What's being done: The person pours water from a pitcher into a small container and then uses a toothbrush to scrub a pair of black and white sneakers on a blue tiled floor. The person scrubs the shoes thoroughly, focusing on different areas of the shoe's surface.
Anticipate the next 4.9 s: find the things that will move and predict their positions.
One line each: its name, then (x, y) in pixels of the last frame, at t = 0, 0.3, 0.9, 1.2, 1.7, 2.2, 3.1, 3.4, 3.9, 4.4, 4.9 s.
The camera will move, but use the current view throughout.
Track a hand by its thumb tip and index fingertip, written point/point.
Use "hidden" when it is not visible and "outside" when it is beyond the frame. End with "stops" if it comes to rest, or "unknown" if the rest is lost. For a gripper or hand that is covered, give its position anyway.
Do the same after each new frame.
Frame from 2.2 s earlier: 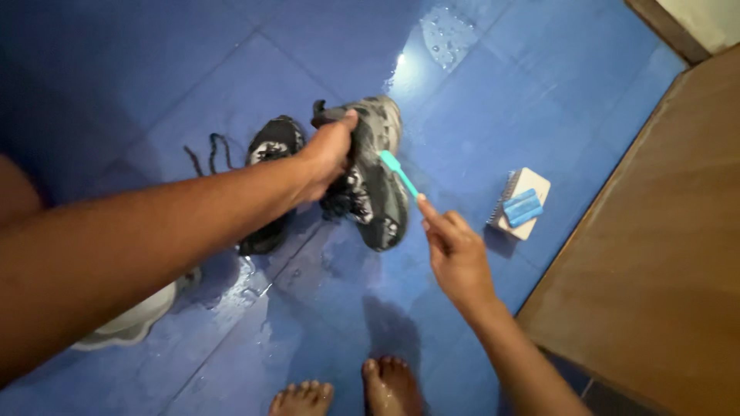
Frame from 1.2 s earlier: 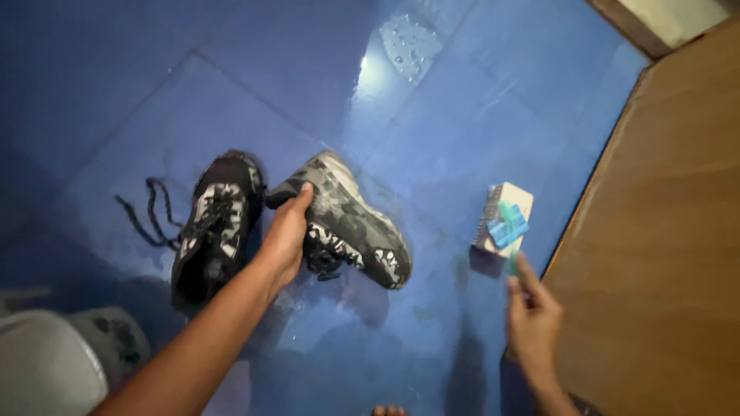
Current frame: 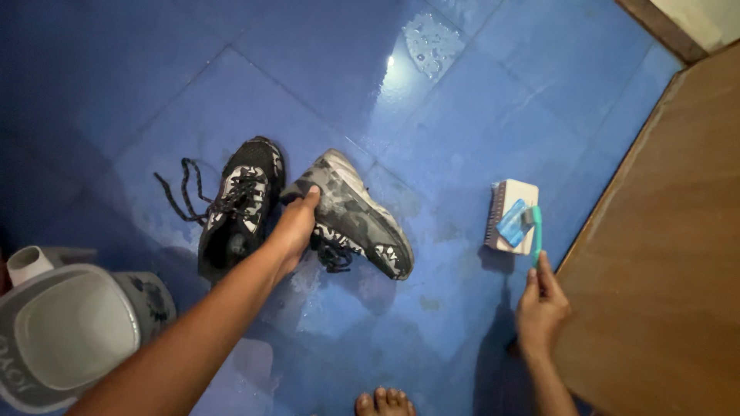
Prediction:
black and white camouflage sneaker: (349, 216) (346, 213) (339, 250) (342, 284) (324, 308) (324, 289) (336, 282) (337, 276) (336, 279) (339, 275) (340, 271)
turquoise toothbrush: (536, 243) (512, 251) (423, 267) (386, 203) (384, 246) (365, 290) (376, 237) (378, 328) (378, 263) (361, 256) (361, 300)
left hand: (312, 189)/(321, 201) (311, 186)/(320, 196) (295, 179)/(330, 188) (328, 194)/(349, 207) (322, 226)/(337, 245) (311, 211)/(327, 227) (329, 211)/(319, 235) (329, 207)/(317, 232) (330, 211)/(320, 238) (340, 209)/(330, 233) (337, 205)/(329, 228)
right hand: (526, 273)/(537, 255) (518, 282)/(528, 262) (438, 297)/(439, 270) (410, 246)/(410, 219) (407, 278)/(402, 256) (393, 297)/(384, 273) (405, 274)/(399, 250) (409, 345)/(401, 318) (404, 289)/(398, 268) (385, 280)/(379, 259) (399, 296)/(389, 284)

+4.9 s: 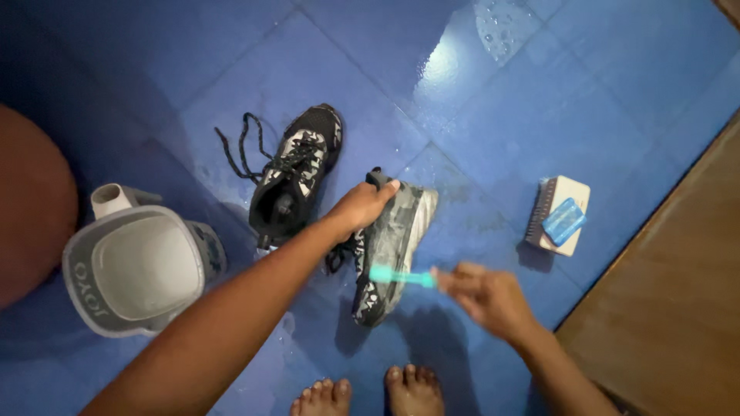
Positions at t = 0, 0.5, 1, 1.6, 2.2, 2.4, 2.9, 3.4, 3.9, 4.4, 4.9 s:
black and white camouflage sneaker: (390, 247) (394, 237) (398, 214) (426, 204) (415, 200) stops
turquoise toothbrush: (412, 277) (418, 241) (453, 236) (475, 232) (474, 210) (472, 205) (432, 213) (440, 218) (439, 215) stops
left hand: (397, 182)/(382, 205) (390, 172)/(392, 194) (404, 226)/(373, 194) (444, 212)/(415, 194) (417, 205)/(412, 188) (416, 202)/(408, 176) (426, 186)/(426, 190) (427, 182)/(424, 186) (428, 179)/(417, 183) (424, 183)/(417, 189) (426, 179)/(419, 182)
right hand: (450, 278)/(441, 265) (455, 254)/(443, 246) (473, 265)/(470, 246) (480, 270)/(485, 243) (476, 254)/(474, 234) (475, 243)/(470, 237) (454, 259)/(453, 233) (402, 366)/(409, 368) (401, 378)/(403, 365) stops

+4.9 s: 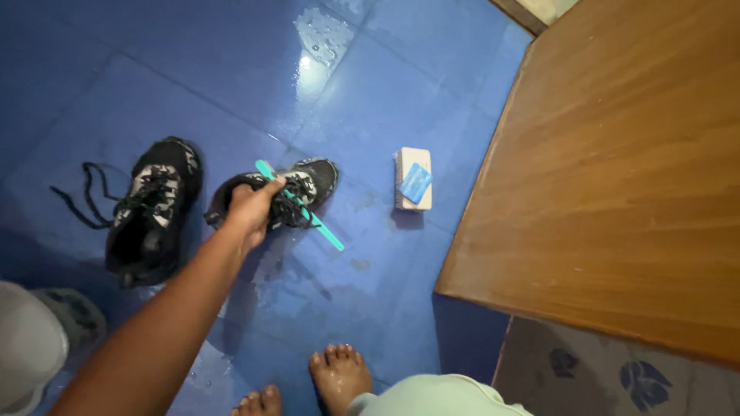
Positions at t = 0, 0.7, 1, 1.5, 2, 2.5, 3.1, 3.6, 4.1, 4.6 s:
turquoise toothbrush: (302, 206) (303, 210) (287, 199) (324, 190) (310, 193) (305, 196) (285, 207) (332, 190) (365, 202) (340, 215)
left hand: (281, 177)/(279, 182) (281, 180)/(279, 187) (278, 181)/(278, 186) (273, 205)/(276, 193) (283, 221)/(282, 208) (285, 214)/(283, 213) (289, 226)/(285, 223) (287, 233)/(282, 231) (285, 228)/(274, 223) (286, 214)/(272, 203)
right hand: (320, 367)/(320, 357) (324, 340)/(325, 324) (305, 235)/(300, 197) (332, 211)/(341, 219) (314, 214)/(320, 226) (321, 219)/(336, 238) (310, 221)/(323, 228) (343, 204)/(361, 221) (375, 218)/(388, 236) (360, 226)/(375, 235)

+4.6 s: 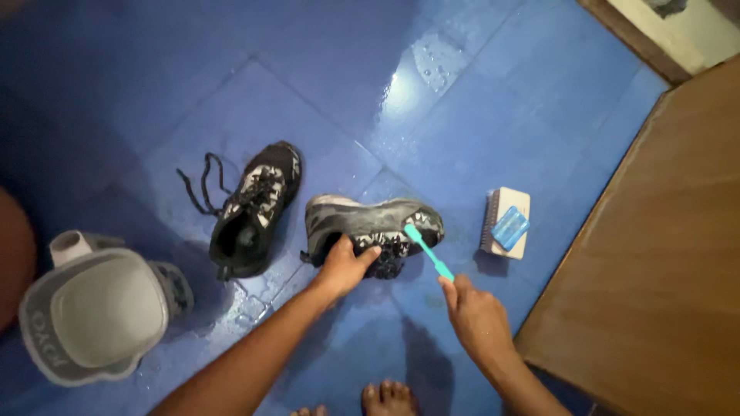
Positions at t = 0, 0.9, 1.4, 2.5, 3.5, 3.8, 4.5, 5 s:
black and white camouflage sneaker: (371, 231) (357, 204) (359, 190) (359, 197) (365, 207) (369, 205) (372, 215) (372, 217)
turquoise toothbrush: (431, 255) (518, 252) (524, 235) (503, 250) (378, 272) (423, 244) (404, 244) (415, 252)
left hand: (378, 245)/(363, 229) (371, 218)/(356, 212) (370, 193)/(352, 188) (377, 214)/(357, 206) (347, 201)/(356, 227) (346, 201)/(359, 222) (362, 222)/(385, 228) (355, 222)/(384, 225)
right hand: (453, 274)/(465, 285) (524, 279)/(530, 263) (522, 267)/(531, 247) (509, 275)/(516, 264) (408, 281)/(409, 262) (429, 270)/(433, 257) (421, 269)/(425, 259) (435, 273)/(436, 263)

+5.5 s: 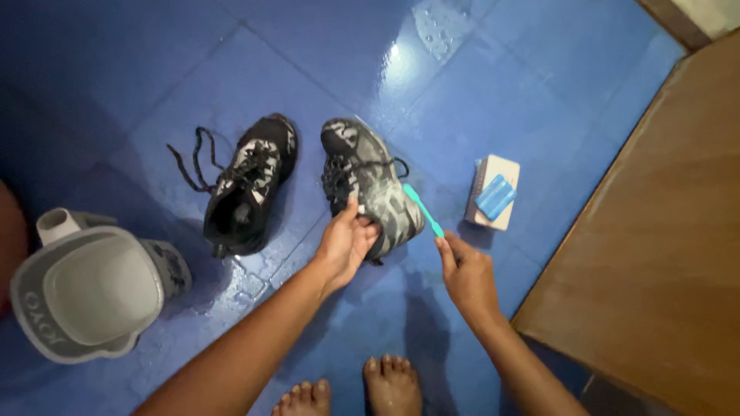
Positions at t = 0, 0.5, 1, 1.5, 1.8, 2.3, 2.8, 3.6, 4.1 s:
black and white camouflage sneaker: (369, 187) (367, 184) (374, 196) (348, 201) (369, 199) (367, 197) (366, 194) (518, 50) (480, 104)
turquoise toothbrush: (427, 215) (389, 213) (409, 190) (390, 234) (404, 179) (400, 228) (401, 242) (551, 199) (573, 151)
left hand: (349, 195)/(380, 200) (350, 194)/(381, 200) (356, 203)/(380, 210) (341, 197)/(348, 196) (362, 199)/(363, 192) (360, 192)/(361, 186) (362, 190)/(363, 185) (512, 30)/(512, 31) (464, 108)/(461, 74)
right hand: (432, 248)/(433, 237) (413, 234)/(418, 221) (416, 209)/(420, 196) (409, 256)/(414, 240) (421, 210)/(423, 195) (411, 251)/(415, 235) (414, 266)/(420, 250) (542, 250)/(570, 206) (575, 227)/(611, 173)

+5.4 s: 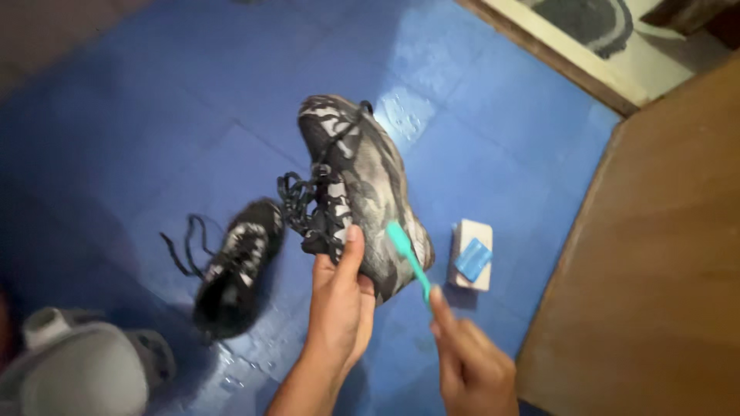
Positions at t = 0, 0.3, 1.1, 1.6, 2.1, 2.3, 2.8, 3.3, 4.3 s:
black and white camouflage sneaker: (358, 196) (372, 205) (374, 203) (351, 205) (379, 233) (363, 214) (374, 239) (358, 225) (330, 261)
turquoise toothbrush: (419, 273) (426, 270) (414, 236) (410, 302) (403, 257) (405, 313) (409, 258) (404, 252) (360, 326)
left hand: (351, 231)/(359, 216) (362, 240)/(368, 221) (360, 223)/(364, 208) (345, 227)/(351, 212) (364, 251)/(378, 234) (349, 240)/(369, 233) (350, 256)/(373, 240) (331, 250)/(354, 237) (323, 285)/(314, 282)
right hand: (431, 318)/(431, 279) (442, 331)/(445, 292) (433, 304)/(434, 266) (427, 345)/(427, 307) (424, 328)/(425, 291) (421, 357)/(422, 321) (426, 322)/(429, 287) (421, 319)/(422, 284) (376, 370)/(373, 340)

